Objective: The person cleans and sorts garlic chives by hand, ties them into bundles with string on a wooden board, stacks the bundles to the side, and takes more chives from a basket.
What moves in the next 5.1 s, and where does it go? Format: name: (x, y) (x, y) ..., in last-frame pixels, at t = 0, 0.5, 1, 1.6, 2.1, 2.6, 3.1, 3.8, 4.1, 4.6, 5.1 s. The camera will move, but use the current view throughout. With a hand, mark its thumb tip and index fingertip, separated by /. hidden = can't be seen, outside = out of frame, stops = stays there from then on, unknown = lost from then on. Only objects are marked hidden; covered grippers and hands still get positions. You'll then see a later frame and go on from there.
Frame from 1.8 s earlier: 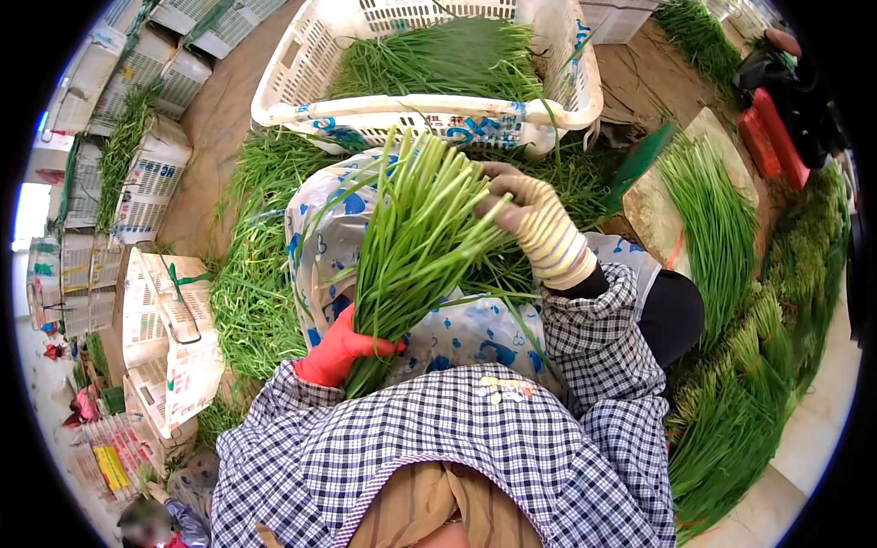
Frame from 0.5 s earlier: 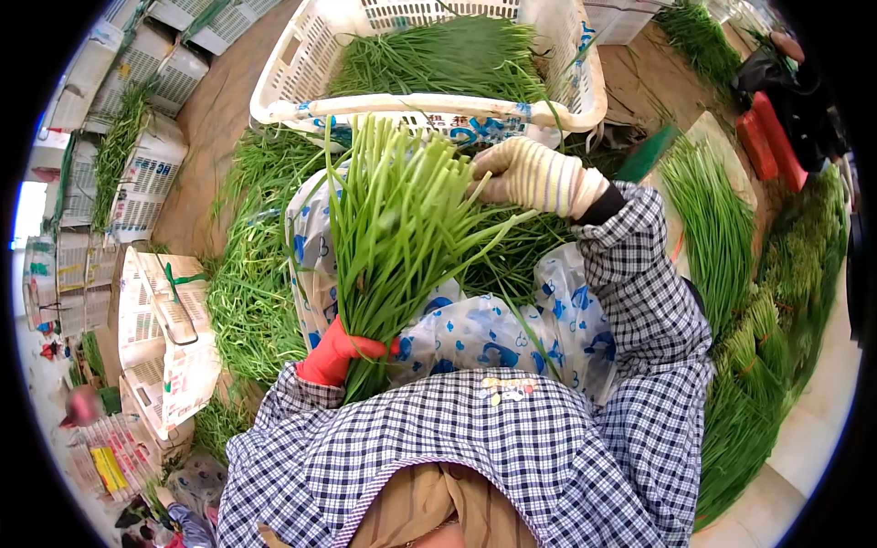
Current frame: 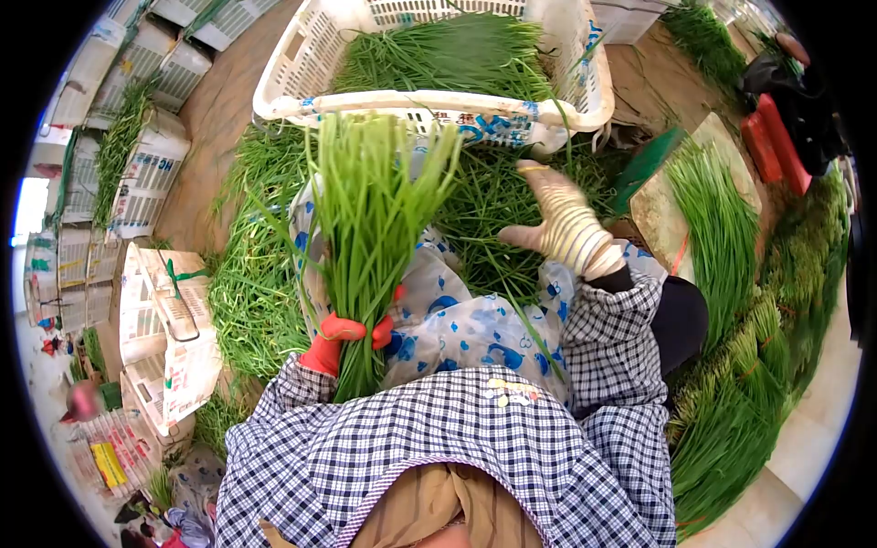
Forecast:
bunch of garlic chives: (370, 240) (378, 238) (374, 237) (439, 254) (398, 260) (410, 266) (465, 224) (417, 189) (441, 151) (447, 172) (359, 103)
left hand: (358, 330)/(393, 287) (361, 335)/(394, 288) (367, 330)/(390, 288) (383, 375)/(395, 311) (389, 181)/(403, 105) (468, 206)/(461, 137) (546, 97)/(556, 57) (332, 17)/(350, 3) (444, 2)/outside (463, 4)/outside outside
right hand: (512, 233)/(529, 162) (501, 180)/(492, 183) (552, 233)/(566, 155) (515, 197)/(461, 142) (454, 174)/(425, 148) (466, 176)/(467, 158) (582, 76)/(574, 56) (770, 178)/(763, 152) (491, 160)/(485, 105) (458, 177)/(471, 146) (612, 203)/(607, 142)

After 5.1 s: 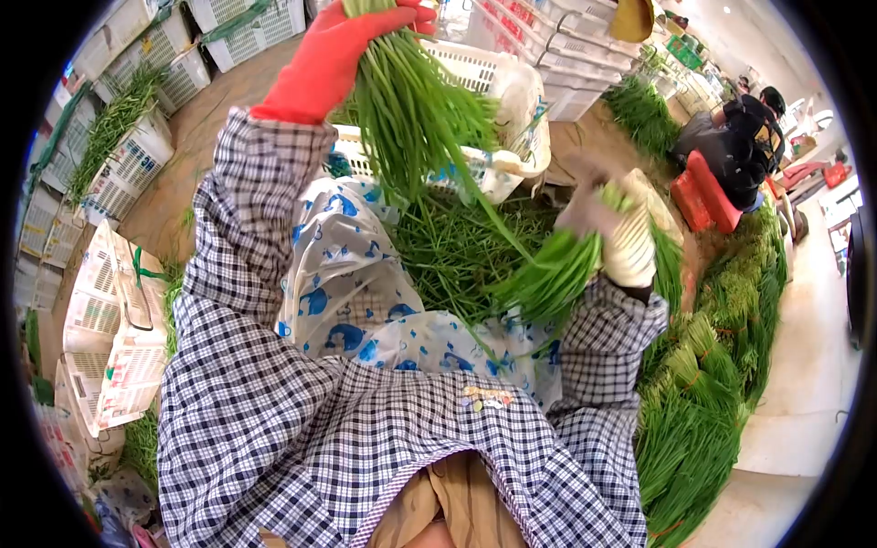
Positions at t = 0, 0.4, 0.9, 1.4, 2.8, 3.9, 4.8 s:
bunch of garlic chives: (408, 110) (401, 55) (211, 58) (418, 326) (430, 295) (610, 187) (460, 162)
left hand: (400, 15)/outside outside (302, 20)/outside (475, 270)/(479, 259) (413, 308)/(438, 292) (383, 284)/(413, 267) (410, 222)/(433, 219)
right hand: (560, 194)/(556, 159) (690, 117)/(689, 106) (456, 32)/(439, 30) (489, 264)/(471, 257) (509, 228)/(516, 191) (746, 146)/(739, 128) (432, 271)/(411, 253)

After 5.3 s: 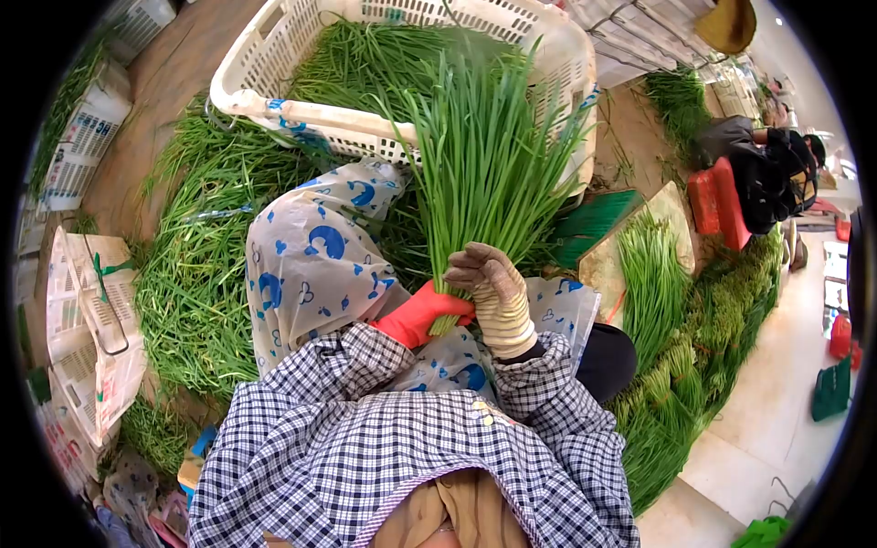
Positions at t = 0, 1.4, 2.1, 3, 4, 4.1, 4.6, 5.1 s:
bunch of garlic chives: (477, 185) (476, 203) (477, 191) (481, 214) (536, 219) (576, 219) (760, 344) (701, 354)
left hand: (471, 308)/(480, 289) (468, 295)/(488, 279) (471, 307)/(486, 284) (460, 300)/(492, 284) (483, 304)/(503, 298) (501, 315)/(515, 308) (735, 390)/(722, 357) (702, 229)/(701, 216)
right hand: (488, 262)/(471, 244) (507, 387)/(501, 374) (471, 253)/(473, 247) (528, 395)/(526, 374) (508, 345)/(550, 275) (525, 325)/(545, 288) (725, 333)/(748, 317) (694, 341)/(709, 324)

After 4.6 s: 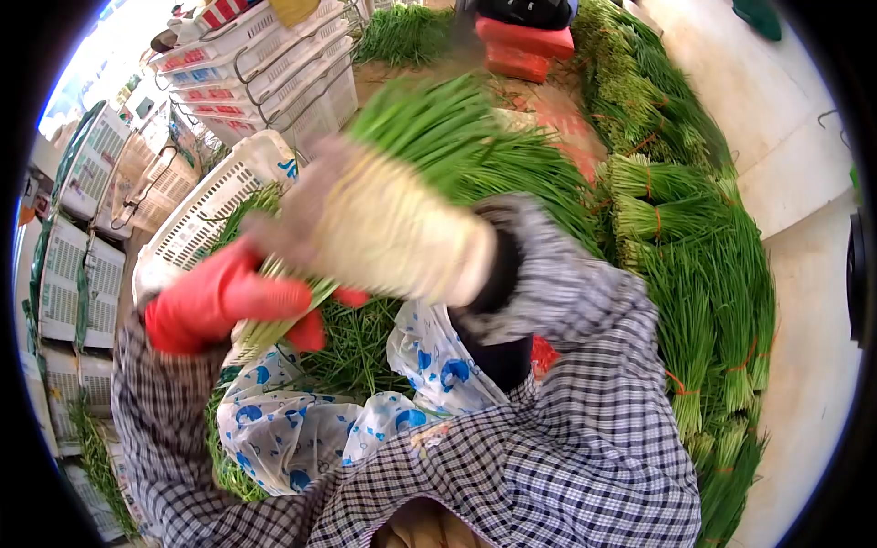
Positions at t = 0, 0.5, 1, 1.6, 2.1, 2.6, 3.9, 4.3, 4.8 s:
bunch of garlic chives: (397, 158) (558, 180) (503, 175) (500, 172) (506, 178) (505, 177) (503, 174) stops
left hand: (303, 296)/(345, 257) (429, 119)/(425, 111) (456, 144)/(459, 140) (460, 154)/(461, 153) (479, 154)/(480, 153) (486, 147)/(485, 147) (453, 168)/(454, 164) (370, 110)/(365, 107) (477, 140)/(446, 133)
right hand: (306, 253)/(270, 234) (537, 183)/(527, 154) (470, 202)/(454, 180) (470, 220)/(456, 182) (470, 229)/(456, 200) (469, 227)/(456, 200) (469, 228)/(454, 198) (469, 226)/(454, 196) (462, 196)/(446, 173)

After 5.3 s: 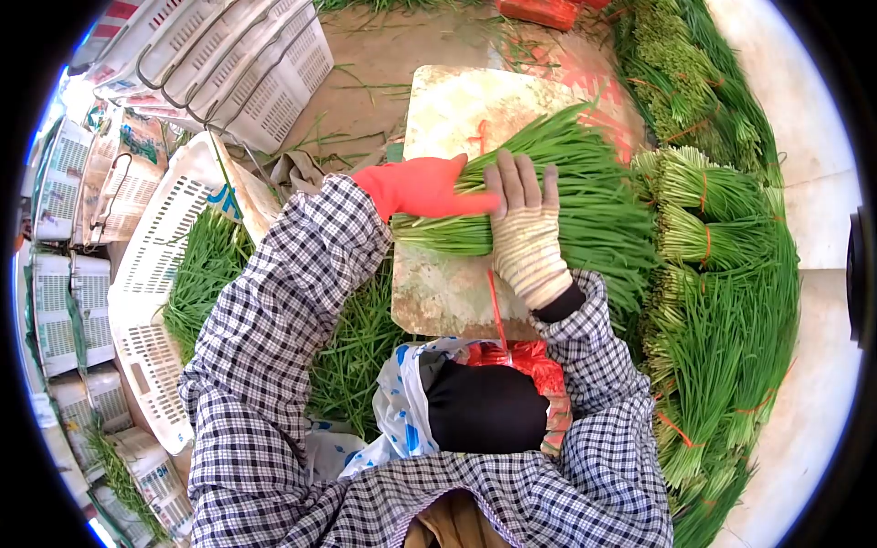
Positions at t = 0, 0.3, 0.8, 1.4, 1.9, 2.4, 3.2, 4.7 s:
bunch of garlic chives: (528, 203) (528, 201) (533, 201) (554, 204) (543, 210) (535, 211) (527, 193) (531, 206)
red tying string: (495, 301) (495, 301) (495, 301) (495, 301) (495, 301) (496, 302) (478, 208) (491, 234)
left hand: (479, 208)/(460, 162) (450, 234)/(467, 158) (435, 206)/(450, 164) (475, 260)/(477, 163) (468, 267)/(486, 171) (463, 260)/(470, 164) (464, 249)/(457, 194) (475, 156)/(474, 169)
right hand: (499, 209)/(493, 167) (491, 224)/(485, 176) (498, 218)/(490, 180) (498, 219)/(500, 173) (498, 257)/(480, 185) (505, 325)/(495, 302) (469, 167)/(472, 161) (475, 176)/(484, 178)

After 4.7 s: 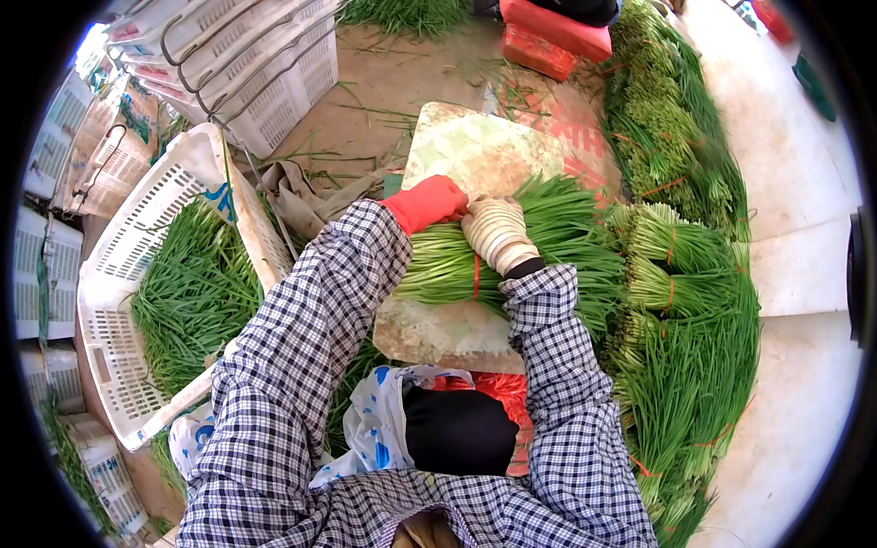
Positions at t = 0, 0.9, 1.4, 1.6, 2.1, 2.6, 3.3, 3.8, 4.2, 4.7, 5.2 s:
bunch of garlic chives: (514, 249) (516, 248) (528, 270) (520, 266) (591, 198) (533, 155) (540, 289) (528, 287) (525, 287) (535, 275) (546, 277)
red tying string: (477, 271) (477, 269) (488, 326) (485, 284) (502, 306) (471, 277) (477, 280) (475, 273) (481, 286) (479, 272) (481, 270)
left hand: (469, 197)/(466, 209) (483, 223)/(478, 171) (496, 267)/(491, 205) (488, 232)/(467, 223) (473, 254)/(485, 213) (441, 231)/(452, 198) (455, 309)/(465, 215) (433, 299)/(451, 220) (456, 311)/(488, 227) (470, 296)/(487, 226) (456, 278)/(452, 208)
right hand: (466, 216)/(473, 218) (468, 219)/(469, 217) (490, 278)/(493, 275) (495, 325)/(497, 312) (520, 287)/(531, 253) (451, 296)/(456, 264) (496, 318)/(534, 245) (498, 283)/(530, 257) (513, 256)/(501, 265) (444, 347)/(441, 334) (490, 322)/(467, 300)

